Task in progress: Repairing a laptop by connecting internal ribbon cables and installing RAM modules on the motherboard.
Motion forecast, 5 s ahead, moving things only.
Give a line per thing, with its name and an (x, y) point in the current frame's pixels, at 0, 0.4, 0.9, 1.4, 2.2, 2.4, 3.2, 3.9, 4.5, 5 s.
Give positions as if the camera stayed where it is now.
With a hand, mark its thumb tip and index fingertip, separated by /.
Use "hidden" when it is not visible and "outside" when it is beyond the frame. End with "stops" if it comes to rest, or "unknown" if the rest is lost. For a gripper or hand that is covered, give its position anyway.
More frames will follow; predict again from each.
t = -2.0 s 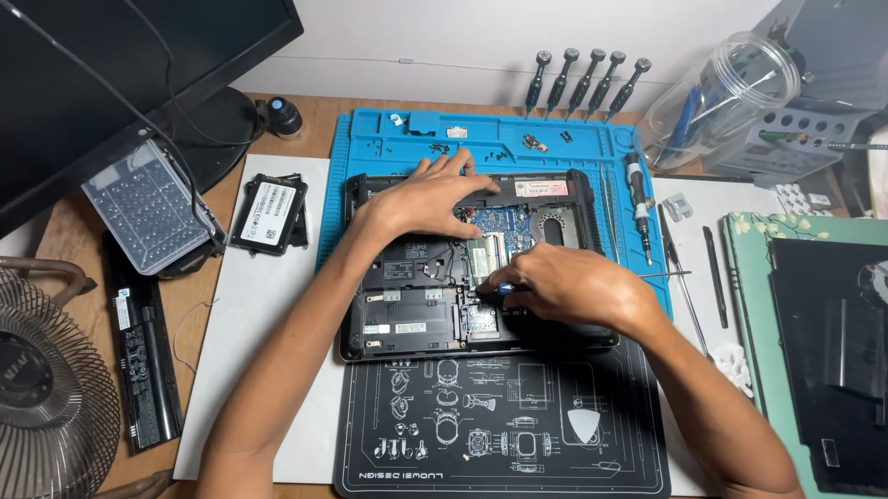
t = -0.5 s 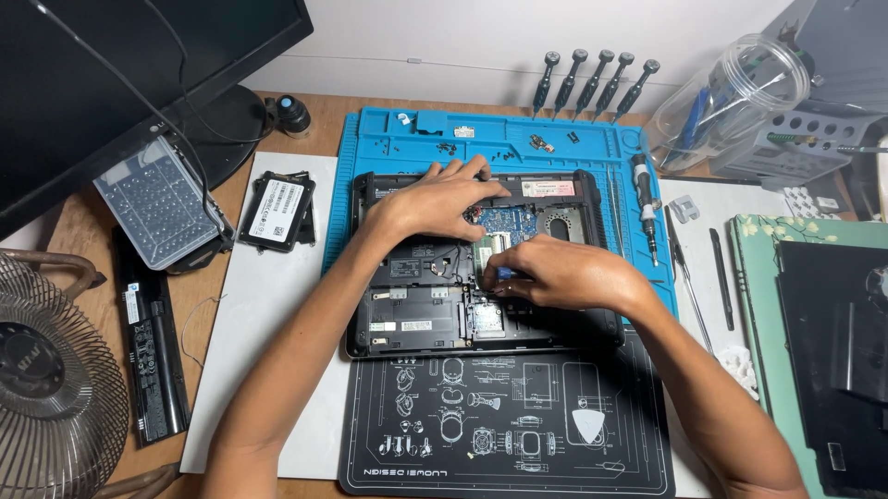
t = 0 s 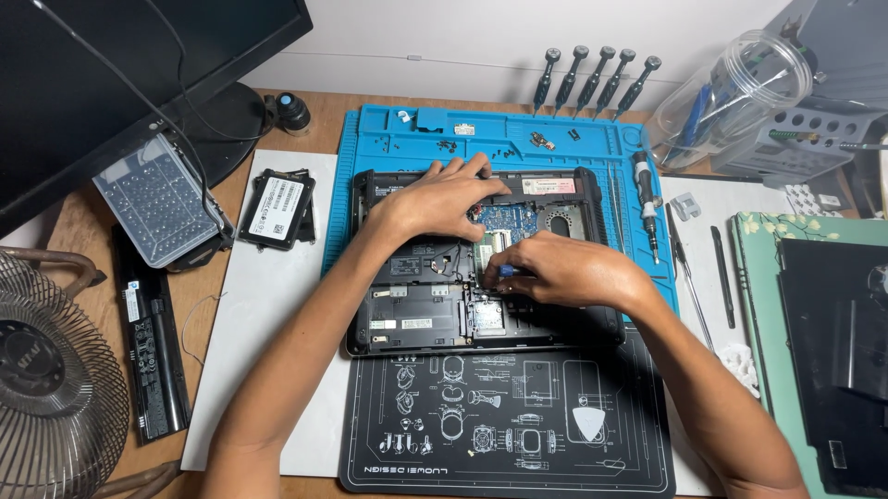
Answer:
black screwdriver with blue cap: (512, 272) (515, 270) (516, 275) (517, 276) (515, 270) (518, 271) (518, 270) (523, 249) (519, 270) (521, 265)
right hand: (494, 287)/(487, 286) (496, 284)/(485, 281) (499, 290)/(486, 283) (500, 291)/(487, 284) (495, 285)/(487, 285) (498, 286)/(491, 289) (494, 288)/(487, 286) (510, 264)/(492, 255) (497, 286)/(485, 280) (490, 289)/(488, 285)

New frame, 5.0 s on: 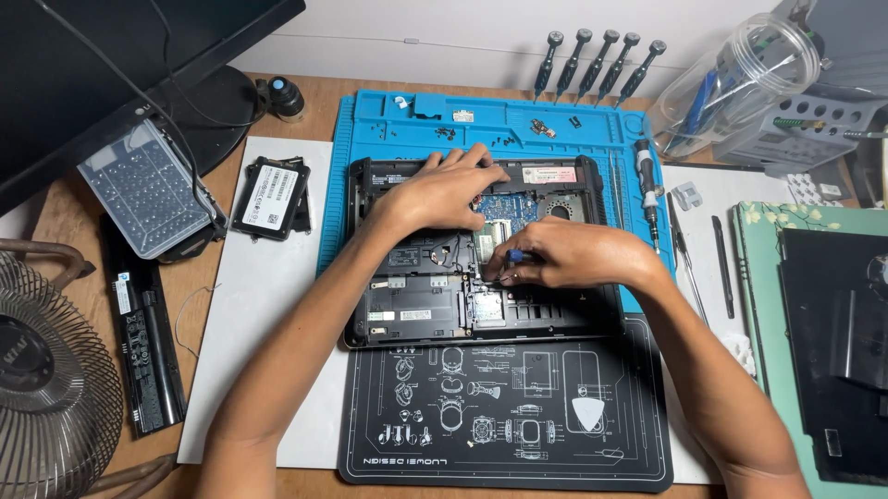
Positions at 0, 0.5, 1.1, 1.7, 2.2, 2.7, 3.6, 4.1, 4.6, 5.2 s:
black screwdriver with blue cap: (522, 256) (549, 228) (571, 155) (571, 150) (532, 200) (539, 190) stops
left hand: (475, 223)/(505, 175) (473, 211)/(474, 215) (456, 219)/(461, 230) (459, 231)/(467, 241) (479, 239)/(476, 234) (489, 235)/(484, 243) (481, 246)/(483, 251) (476, 244)/(482, 246) (477, 236)/(478, 239) (481, 231)/(478, 240)
right hand: (491, 281)/(488, 277) (532, 245)/(518, 238) (557, 168)/(527, 144) (573, 130)/(597, 117) (530, 210)/(525, 214) (537, 204)/(531, 208) (541, 196)/(543, 205) (539, 199)/(540, 208) (537, 202)/(541, 210) (532, 205)/(534, 211)

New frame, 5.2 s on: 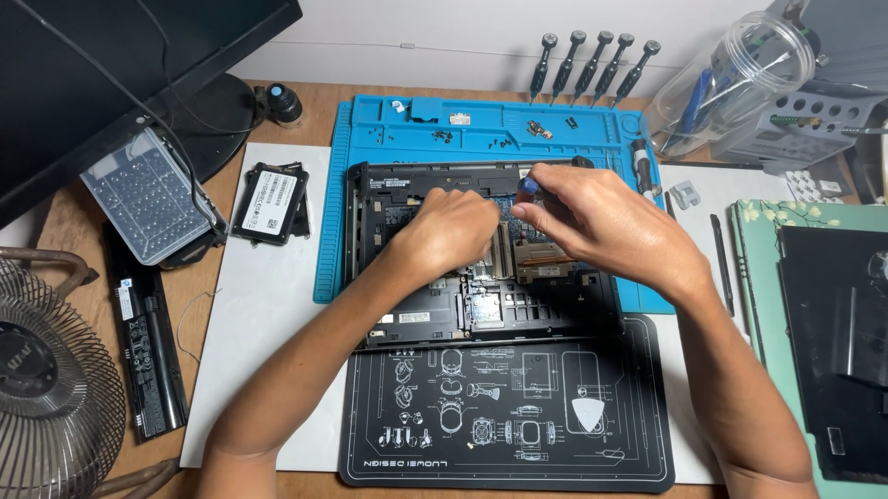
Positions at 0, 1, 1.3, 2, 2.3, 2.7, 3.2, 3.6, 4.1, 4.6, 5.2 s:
black screwdriver with blue cap: (537, 190) (543, 187) (535, 235) (515, 274) (510, 268) (509, 267) (511, 270) (507, 265) (515, 261) (524, 252) (525, 249)
left hand: (479, 233)/(477, 243) (472, 228)/(469, 246) (458, 228)/(457, 240) (458, 228)/(454, 245) (457, 228)/(458, 245) (459, 232)/(458, 244) (456, 238)/(459, 249) (467, 243)/(471, 247) (466, 245)/(467, 243) (474, 243)/(477, 240) (475, 241)/(477, 240)
right hand: (527, 208)/(530, 213) (520, 209)/(571, 217) (526, 243)/(534, 254) (516, 281)/(501, 276) (509, 277)/(494, 274) (506, 276)/(497, 280) (511, 280)/(506, 282) (507, 279)/(499, 280) (518, 274)/(512, 275) (525, 267)/(520, 266) (527, 263)/(523, 263)

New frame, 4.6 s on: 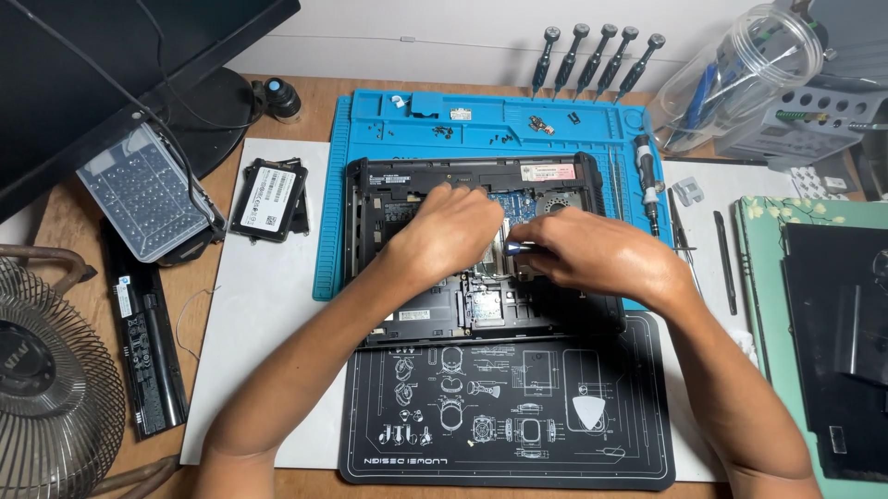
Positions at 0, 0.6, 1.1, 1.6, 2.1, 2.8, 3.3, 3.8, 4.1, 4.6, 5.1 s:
black screwdriver with blue cap: (526, 248) (528, 245) (527, 244) (534, 241) (534, 238) (536, 236) (539, 234) (552, 221) (557, 200) (572, 185) (567, 181)
green RAM module: (485, 249) (485, 249) (485, 249) (485, 249) (488, 254) (490, 254) (489, 254) (488, 250) (510, 232) (522, 209) (530, 177)
left hand: (476, 238)/(479, 236) (476, 237)/(478, 235) (479, 233)/(477, 224) (480, 238)/(479, 205) (482, 260)/(487, 203) (478, 275)/(486, 212) (477, 279)/(483, 215) (478, 277)/(478, 208) (497, 269)/(499, 197) (508, 237)/(533, 191) (522, 179)/(528, 164)
right hand: (528, 263)/(522, 263) (529, 259)/(525, 259) (529, 261)/(525, 259) (533, 258)/(528, 256) (530, 255)/(527, 253) (531, 254)/(527, 251) (538, 253)/(532, 239) (546, 240)/(535, 219) (548, 224)/(525, 197) (544, 201)/(536, 188) (536, 195)/(536, 180)

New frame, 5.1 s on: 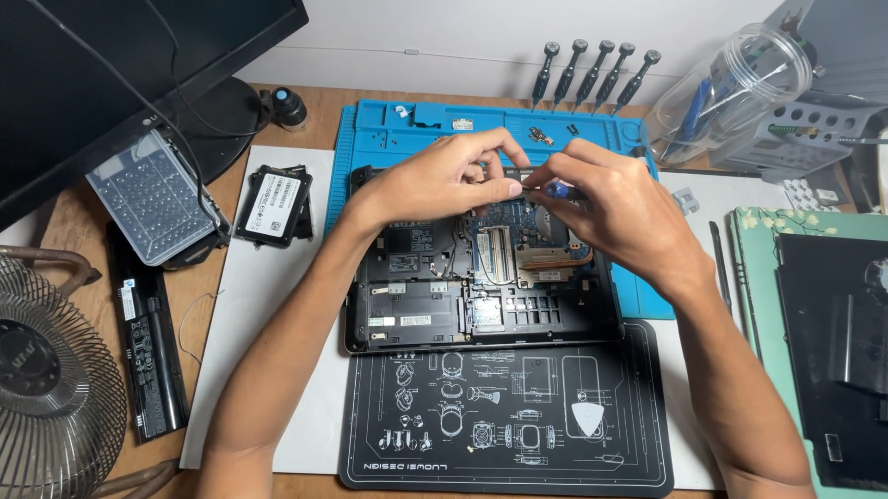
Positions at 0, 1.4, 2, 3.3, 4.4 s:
black screwdriver with blue cap: (565, 191) (535, 120) (659, 140) (637, 247) (659, 257)
green RAM module: (529, 187) (478, 127) stops
left hand: (521, 189)/(527, 174) (450, 184)/(455, 164) (444, 184)/(456, 161) (368, 237)/(354, 203) (367, 244)/(362, 232)
right hand: (535, 204)/(535, 190) (534, 133)/(526, 115) (628, 155)/(629, 114) (624, 249)/(626, 220) (640, 253)/(660, 227)

